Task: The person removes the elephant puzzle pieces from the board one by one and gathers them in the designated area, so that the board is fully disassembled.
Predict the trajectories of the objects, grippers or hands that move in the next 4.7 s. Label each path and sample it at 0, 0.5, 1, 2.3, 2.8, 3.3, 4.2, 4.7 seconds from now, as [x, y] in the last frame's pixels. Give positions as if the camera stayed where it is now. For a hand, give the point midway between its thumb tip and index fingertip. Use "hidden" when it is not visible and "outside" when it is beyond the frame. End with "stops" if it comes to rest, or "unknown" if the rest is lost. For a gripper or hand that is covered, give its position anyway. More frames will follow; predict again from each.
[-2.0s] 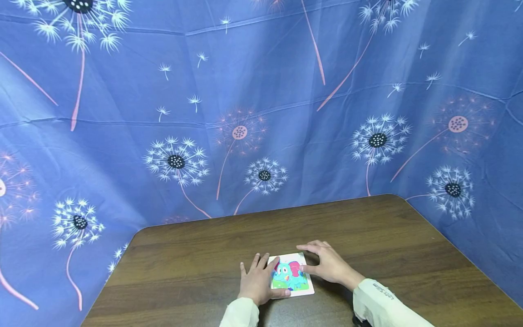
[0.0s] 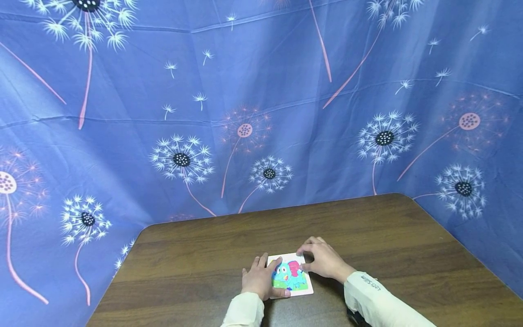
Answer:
pink and white puzzle piece: [296, 263] [297, 260] [298, 260] [314, 256] stops
right hand: [304, 266] [305, 266] [306, 263] [322, 261] [323, 262] [322, 260] [314, 265] [307, 272]

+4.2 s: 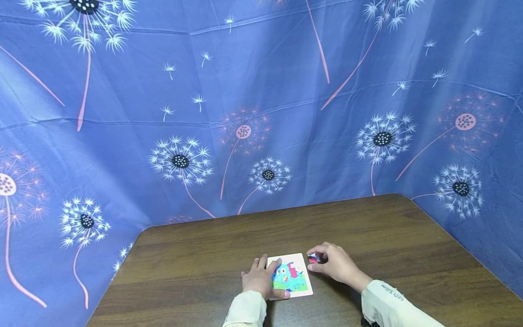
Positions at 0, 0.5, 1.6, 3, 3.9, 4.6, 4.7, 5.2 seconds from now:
pink, blue and white puzzle piece: [297, 273] [297, 273] [297, 273] [298, 270] [307, 263] [322, 256] [324, 256] [329, 254]
right hand: [313, 265] [307, 273] [305, 277] [309, 277] [315, 268] [331, 260] [332, 258] [338, 257]

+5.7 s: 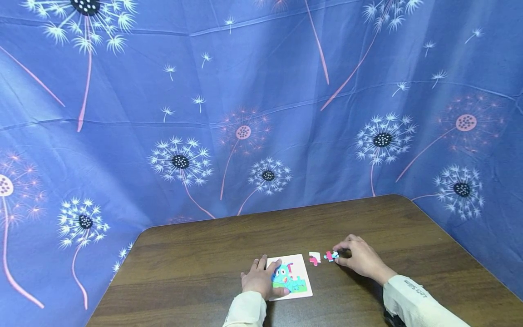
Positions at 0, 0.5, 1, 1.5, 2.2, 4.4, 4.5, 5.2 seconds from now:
right hand: [340, 259] [341, 260] [338, 259] [330, 262] [323, 270] [309, 291] stops

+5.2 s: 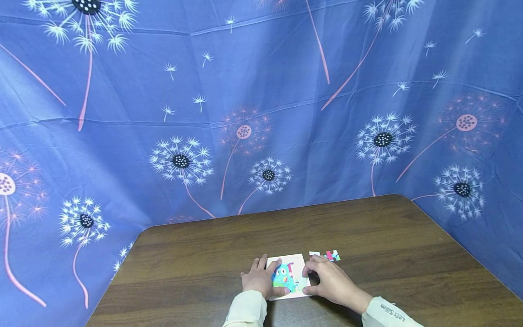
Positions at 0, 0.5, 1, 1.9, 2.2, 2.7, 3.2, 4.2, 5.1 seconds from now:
blue and green puzzle piece: [301, 283] [299, 280] [298, 280] [301, 275] [305, 272] [314, 268] [323, 263] [340, 255] [349, 254]
right hand: [310, 290] [307, 287] [306, 287] [309, 281] [312, 279] [321, 273] [331, 269] [349, 261] [358, 260]

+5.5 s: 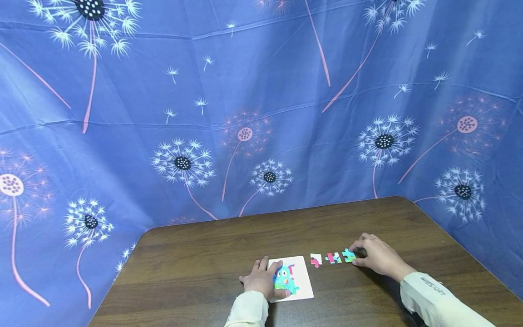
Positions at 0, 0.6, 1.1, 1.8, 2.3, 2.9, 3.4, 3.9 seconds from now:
right hand: [358, 261] [359, 261] [356, 262] [341, 264] [329, 266] [318, 266] [310, 267] [304, 270]

